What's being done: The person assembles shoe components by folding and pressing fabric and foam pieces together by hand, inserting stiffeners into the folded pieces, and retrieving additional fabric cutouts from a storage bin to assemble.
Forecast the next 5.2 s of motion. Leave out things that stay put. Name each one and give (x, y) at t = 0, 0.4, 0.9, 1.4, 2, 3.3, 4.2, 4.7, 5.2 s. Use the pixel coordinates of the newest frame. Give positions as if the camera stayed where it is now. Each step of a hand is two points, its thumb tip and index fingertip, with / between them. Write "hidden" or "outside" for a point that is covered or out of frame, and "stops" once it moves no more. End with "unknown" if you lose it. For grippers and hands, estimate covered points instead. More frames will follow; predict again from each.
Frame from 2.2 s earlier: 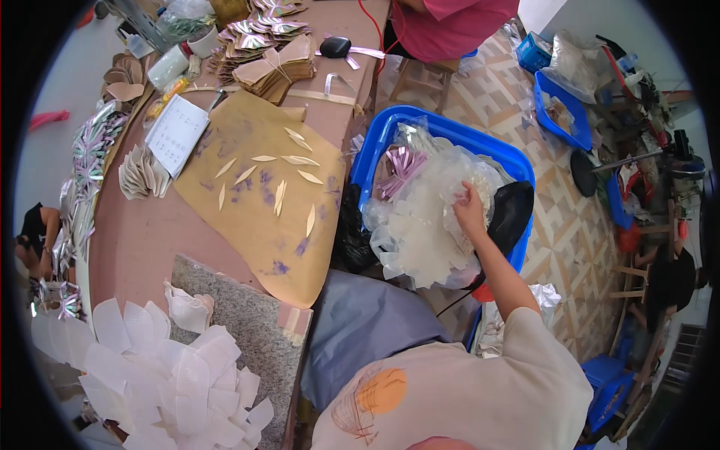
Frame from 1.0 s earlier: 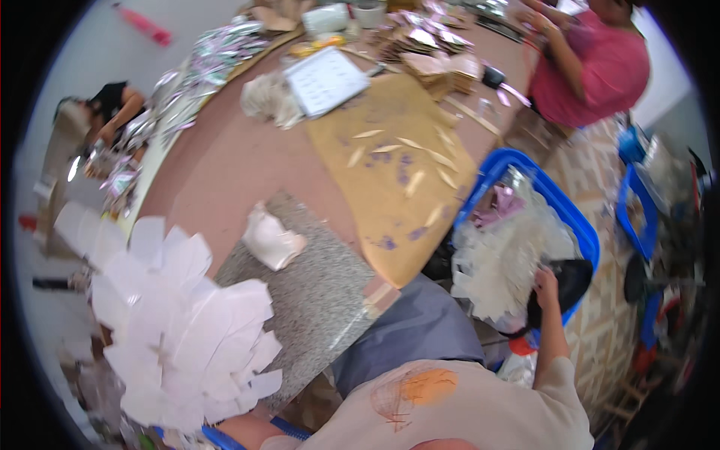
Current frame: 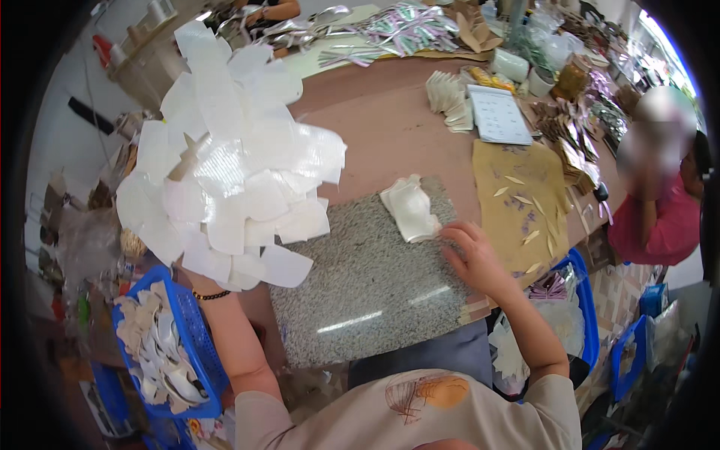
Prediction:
clump of white stiffener cutouts: (231, 169) (170, 211) (254, 231) stops
stack of silver shoe pieces: (409, 209) (409, 209) (409, 209) (395, 214) (405, 260) (417, 264) (412, 228) (413, 234) (436, 228)
left hand: (175, 204)/(186, 178) (145, 259)/(149, 236) (228, 259)/(235, 248) (327, 299)/(322, 281) (404, 241)/(401, 240) (412, 242)/(408, 245) (384, 190)/(388, 201) (410, 201)/(407, 212) (432, 193)/(428, 206)
right hand: (448, 252)/(446, 235) (440, 265)/(437, 253) (450, 266)/(448, 255) (404, 209)/(404, 199) (412, 256)/(420, 243) (424, 256)/(429, 254) (433, 263)/(438, 246) (422, 269)/(422, 265) (453, 289)/(454, 290)

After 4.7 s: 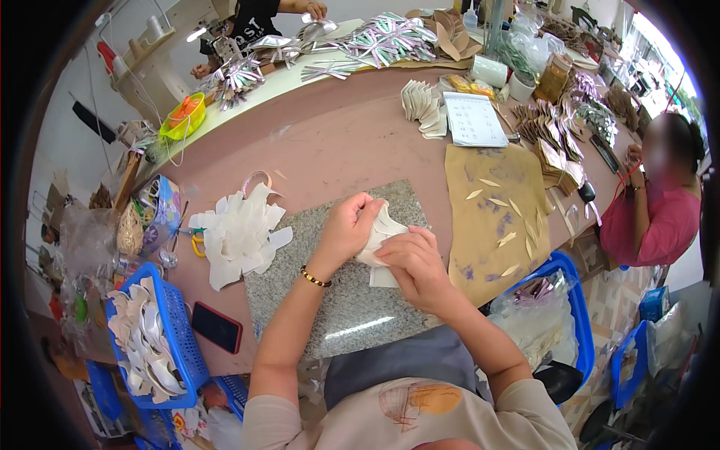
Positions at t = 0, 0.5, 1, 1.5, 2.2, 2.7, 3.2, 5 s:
stack of silver shoe pieces: (380, 234) (407, 229) (364, 207) (358, 208) stops
single silver and beige shoe piece: hidden (404, 268) (406, 300) (379, 283) (369, 277) (371, 276) (383, 296) (369, 253)
leaf-shaped foam piece: (506, 240) (506, 240) (506, 240) (506, 240) (506, 240) (484, 261) (449, 262) (367, 277)
left hand: (379, 202)/(377, 214) (401, 195)/(399, 208) (350, 214)/(341, 190) (358, 306)/(365, 287) (351, 293)/(350, 272) (353, 290)/(352, 273) (362, 292)/(355, 278) (363, 282)/(371, 273)
right hand: (388, 267)/(385, 262) (417, 287)/(415, 286) (407, 321)/(402, 312) (451, 271)/(448, 257) (501, 249)/(501, 242) (492, 276)/(491, 265) (457, 266)/(457, 264) (382, 280)/(381, 279)

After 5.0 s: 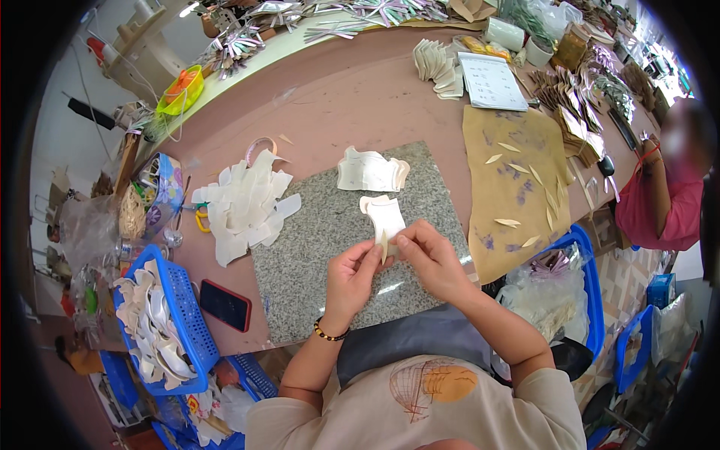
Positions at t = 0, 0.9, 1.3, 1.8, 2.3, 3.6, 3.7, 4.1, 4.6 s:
single silver and beige shoe piece: (384, 219) (382, 218) (384, 216) (376, 221) (365, 231) (390, 228) (390, 231) (392, 240) (399, 220)
leaf-shaped foam piece: (384, 246) (375, 244) (376, 242) (362, 240) hidden hidden hidden hidden hidden
left hand: (378, 250)/(386, 241) (373, 250)/(383, 244) (377, 254)/(383, 244) (373, 259)/(379, 240) (359, 258)/(363, 240) (375, 242)/(366, 240) (377, 240)/(366, 239) (383, 236)/(372, 234) (382, 231)/(373, 229)
right hand: (398, 248)/(397, 247) (391, 255)/(382, 237) (390, 246)/(389, 237) (386, 256)/(381, 239) (382, 258)/(381, 236) (391, 241)/(394, 230) (392, 243)/(394, 231) (399, 248)/(397, 233) (401, 229)/(402, 213)

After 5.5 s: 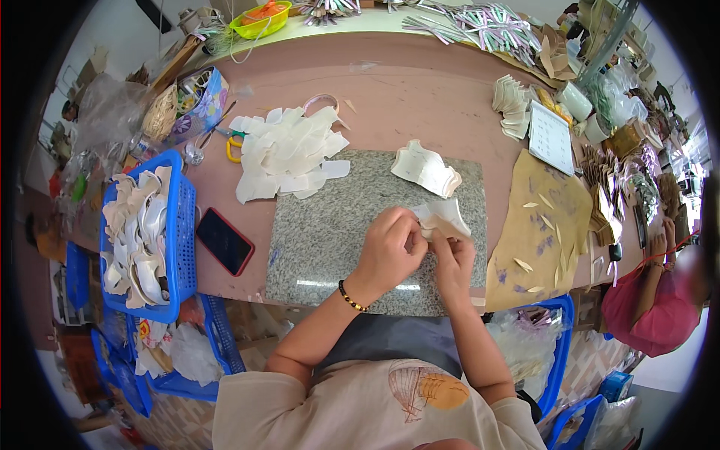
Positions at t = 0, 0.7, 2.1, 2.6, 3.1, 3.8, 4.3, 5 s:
clump of white stiffener cutouts: (289, 151) (289, 151) (289, 151) (289, 151) (289, 151) (312, 160) (307, 161) (295, 180)
single silver and beige shoe piece: (439, 220) (433, 232) (489, 208) (457, 210) (364, 261) (337, 242) stops
single white stiffener cutout: hidden hidden hidden hidden hidden hidden (250, 190) (250, 172)
left hand: (418, 232)/(414, 230) (418, 228)/(413, 225) (325, 256)/(319, 253) (297, 323)/(301, 320) (274, 281)/(272, 281) (314, 210)/(314, 206) (231, 200)/(234, 197) (239, 172)/(244, 170)
right hand: (433, 232)/(434, 217) (426, 230)/(442, 222) (490, 208)/(488, 203) (454, 208)/(454, 202) (381, 260)/(366, 243) (351, 212)/(343, 204) (350, 205)/(347, 202) (292, 180)/(301, 166)

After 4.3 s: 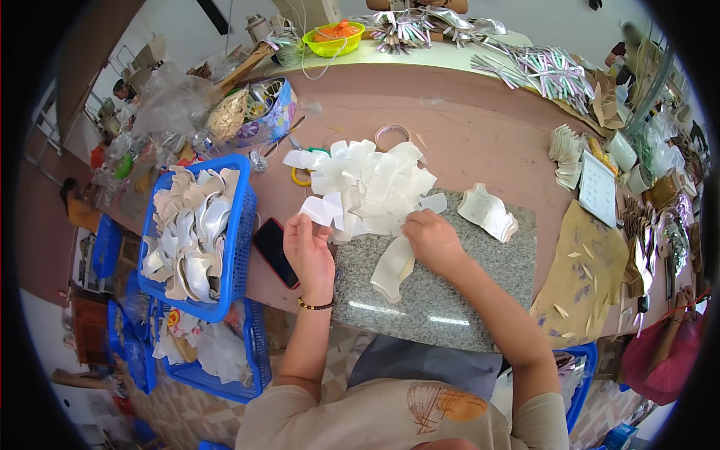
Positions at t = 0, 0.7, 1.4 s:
clump of white stiffener cutouts: (374, 188) (363, 206) (352, 199)
single white stiffener cutout: (321, 209) (325, 193) (277, 197)
left hand: (300, 216)/(304, 213) (315, 191)/(319, 190) (251, 198)/(256, 194)
right hand: (413, 237)/(410, 234) (368, 208)/(376, 195) (369, 203)/(376, 205)

